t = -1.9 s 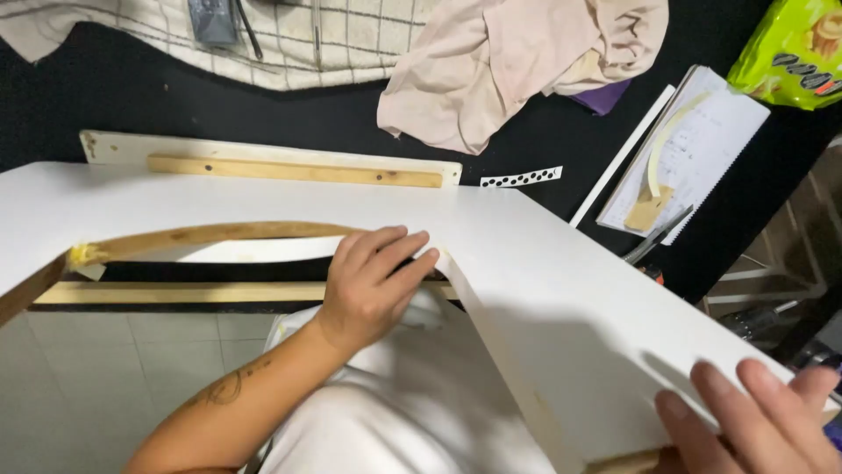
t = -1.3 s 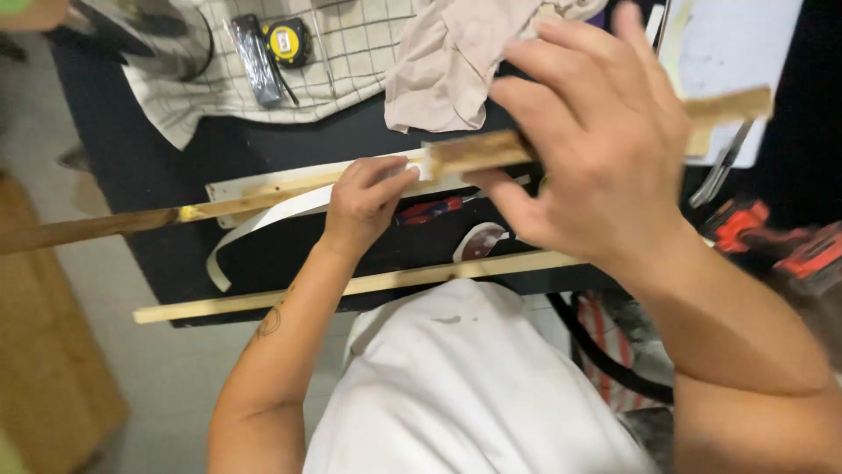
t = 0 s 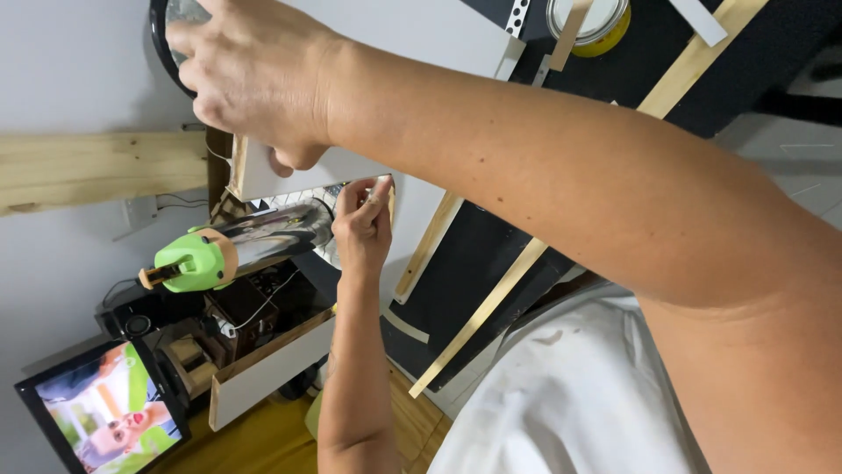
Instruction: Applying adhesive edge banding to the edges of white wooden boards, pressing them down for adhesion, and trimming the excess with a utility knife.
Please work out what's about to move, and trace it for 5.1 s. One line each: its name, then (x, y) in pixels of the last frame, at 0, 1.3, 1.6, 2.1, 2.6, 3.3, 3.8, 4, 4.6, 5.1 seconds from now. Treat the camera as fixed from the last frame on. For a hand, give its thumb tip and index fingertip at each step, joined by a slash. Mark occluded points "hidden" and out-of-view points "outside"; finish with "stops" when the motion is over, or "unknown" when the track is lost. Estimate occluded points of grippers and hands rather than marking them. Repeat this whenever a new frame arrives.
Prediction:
white U-shaped wooden board: (410, 217) (409, 213) (409, 204) (401, 191) (392, 219) (400, 211) (399, 207) (405, 200) stops
white edge banding strip: (387, 211) (378, 187) (390, 176) (358, 257) (384, 199) (368, 286) (361, 280) (373, 275) (380, 267) (379, 265)
left hand: (378, 194)/(390, 177) (380, 188)/(393, 166) (393, 182)/(391, 174) (399, 180)/(395, 174) (409, 204)/(393, 190) (384, 222)/(386, 208) (383, 212)/(384, 192) (388, 205)/(396, 197) (399, 204)/(396, 204) (405, 200)/(401, 202)
right hand: (275, 160)/(261, 94) (272, 145)/(249, 100) (273, 144)/(261, 90) (290, 152)/(223, 105) (382, 194)/(366, 183) (404, 168)/(401, 168) (403, 165)/(379, 160) (416, 155)/(387, 153) (407, 163)/(383, 163) (413, 182)/(382, 181)

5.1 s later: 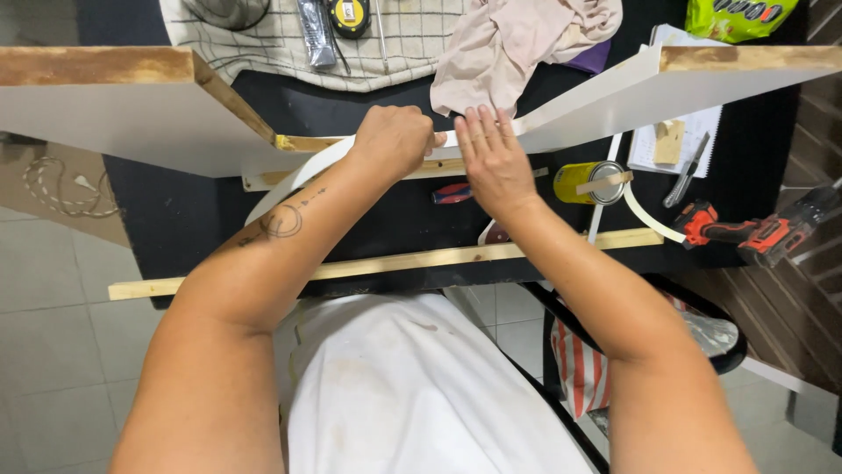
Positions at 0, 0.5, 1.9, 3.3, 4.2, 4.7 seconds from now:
white U-shaped wooden board: (441, 153) (412, 159) (360, 177) (329, 177) (335, 181) (339, 173)
white edge banding strip: (331, 155) (424, 138) (386, 136) (331, 139) (337, 145) (340, 135)
left hand: (430, 146)/(422, 141) (398, 151)/(416, 138) (350, 130)/(363, 128) (307, 127)/(324, 125) (316, 117)/(334, 129) (298, 99)/(321, 117)
right hand: (470, 152)/(455, 121) (450, 152)/(444, 117) (419, 159)/(417, 133) (371, 154)/(373, 136) (376, 165)/(377, 139) (382, 162)/(388, 130)

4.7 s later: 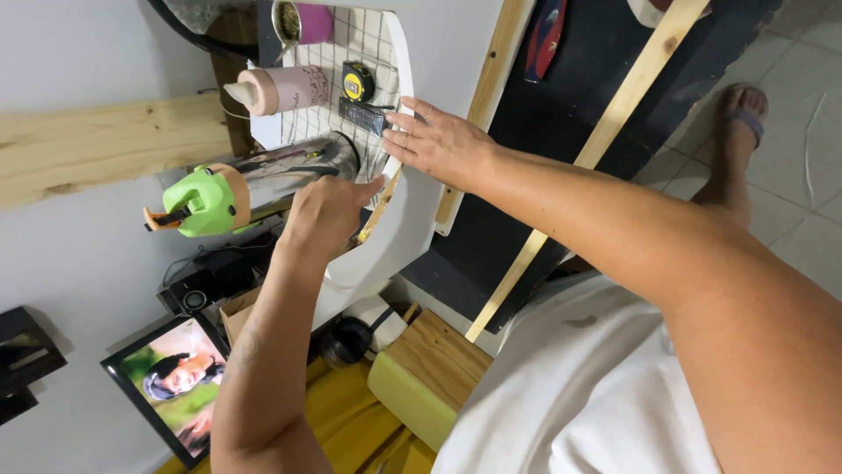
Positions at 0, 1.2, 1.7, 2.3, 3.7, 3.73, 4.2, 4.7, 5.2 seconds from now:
white U-shaped wooden board: (416, 198) (417, 206) (416, 201) (419, 198) (416, 208) (416, 209) (436, 138) (439, 135) (432, 147)
white edge banding strip: (382, 184) (391, 193) (383, 202) (387, 199) (388, 209) (388, 209) (384, 215) (386, 215) (397, 192)
left hand: (347, 201)/(375, 185) (376, 221)/(392, 198) (340, 234)/(381, 208) (351, 222)/(380, 207) (359, 257)/(383, 234) (358, 257)/(382, 234) (359, 239)/(368, 244) (361, 242)/(368, 247) (370, 244)/(371, 245)
right hand: (420, 157)/(388, 143) (430, 177)/(394, 172) (438, 166)/(387, 169) (446, 163)/(388, 166) (435, 187)/(389, 171) (435, 187)/(389, 170) (436, 213)/(383, 198) (439, 210)/(386, 195) (408, 237)/(382, 225)

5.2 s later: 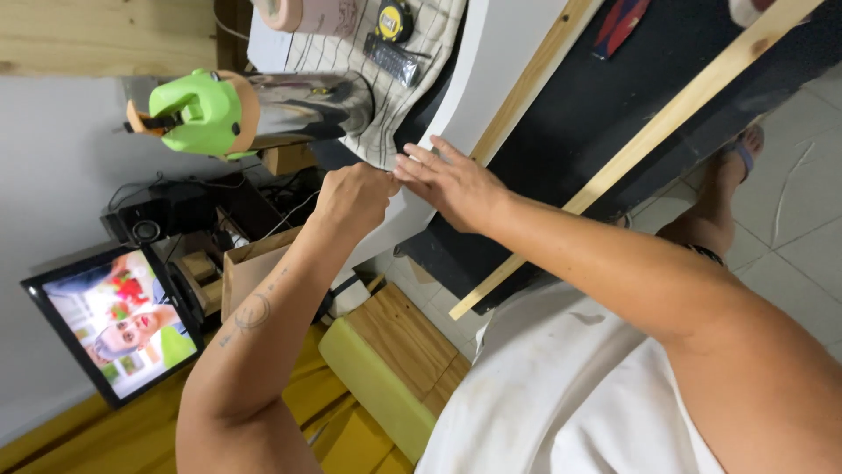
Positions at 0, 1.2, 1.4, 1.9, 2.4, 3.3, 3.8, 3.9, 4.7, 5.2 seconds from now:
white U-shaped wooden board: (474, 103) (473, 111) (473, 110) (470, 121) (449, 130) (434, 135) (444, 127) (444, 127) (423, 95) (414, 88)
white edge banding strip: (424, 145) (397, 185) (395, 187) (391, 196) (388, 188) (397, 184) (404, 173) (409, 167) (383, 149) (376, 142)
left hand: (383, 196)/(383, 198) (359, 206)/(366, 212) (357, 211)/(365, 219) (286, 252)/(281, 239) (278, 239)/(253, 219) (260, 291)/(206, 246) (266, 296)/(248, 282) (268, 303)/(248, 281) (214, 206)/(220, 227) (243, 222)/(243, 235)
right hand: (426, 197)/(403, 177) (458, 197)/(405, 163) (460, 200)/(404, 166) (453, 218)/(399, 181) (433, 229)/(384, 199) (393, 258)/(375, 205) (383, 221)/(364, 204) (385, 216)/(361, 197) (390, 194)/(366, 199) (385, 192)/(364, 195)

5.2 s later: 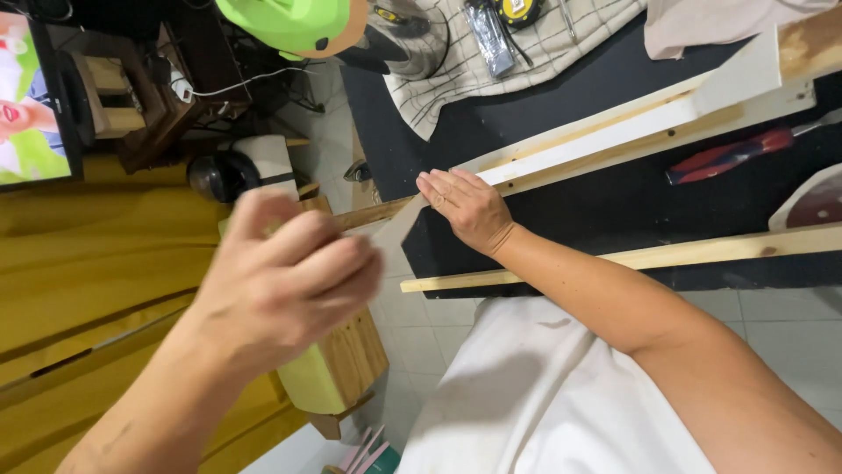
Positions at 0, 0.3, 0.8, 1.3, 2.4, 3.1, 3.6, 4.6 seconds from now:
white U-shaped wooden board: (559, 158) (564, 157) (558, 163) (555, 167) (562, 166) (559, 165) (560, 164) (516, 173)
white edge banding strip: (489, 176) (491, 177) (487, 182) (488, 186) (491, 184) (485, 187) (486, 185) (448, 189)
left hand: (372, 240)/(373, 260) (295, 244)/(305, 254) (262, 232)/(284, 257) (274, 242)/(284, 264) (278, 267)/(273, 275) (293, 246)/(286, 267) (274, 246)/(272, 257) (312, 232)/(305, 229)
right hand: (437, 189)/(417, 181) (442, 188)/(417, 184) (440, 193)/(416, 190) (437, 191)/(415, 193) (429, 197)/(421, 205) (430, 193)/(415, 202) (430, 192)/(413, 201) (389, 251)/(396, 190)

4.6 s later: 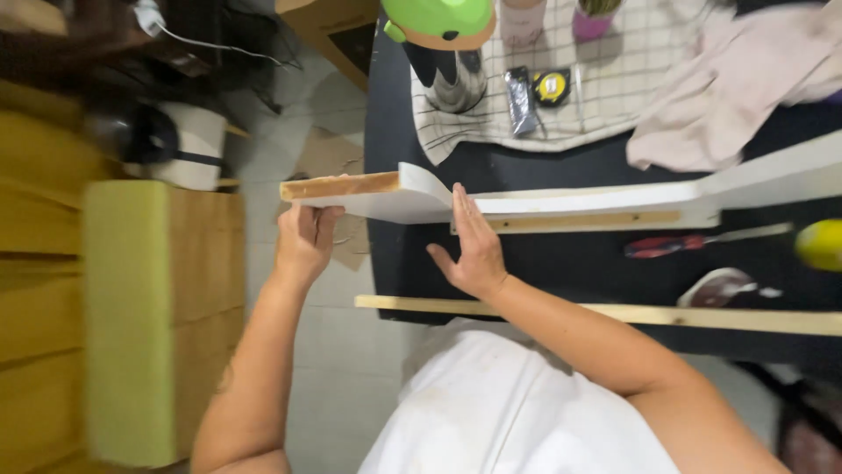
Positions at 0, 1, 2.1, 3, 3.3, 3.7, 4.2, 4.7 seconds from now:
white U-shaped wooden board: (566, 208) (530, 241) (568, 225) (557, 237) (563, 222) (585, 213) (507, 216) (625, 215)
white edge banding strip: (507, 204) (512, 228) (552, 198) (543, 227) (530, 206) (544, 197) (536, 193) (579, 232)
left hand: (334, 208)/(326, 203) (368, 191)/(342, 180) (387, 176)/(362, 163) (386, 188)/(361, 178) (385, 183)/(359, 180) (363, 179)/(344, 176) (337, 229)/(323, 219) (651, 239)/(649, 176)
right hand: (425, 246)/(454, 192) (438, 207)/(462, 151) (500, 219)/(491, 177) (474, 202)/(480, 153) (483, 217)/(487, 175) (516, 222)/(517, 187) (541, 218)/(549, 175) (573, 229)/(574, 203)

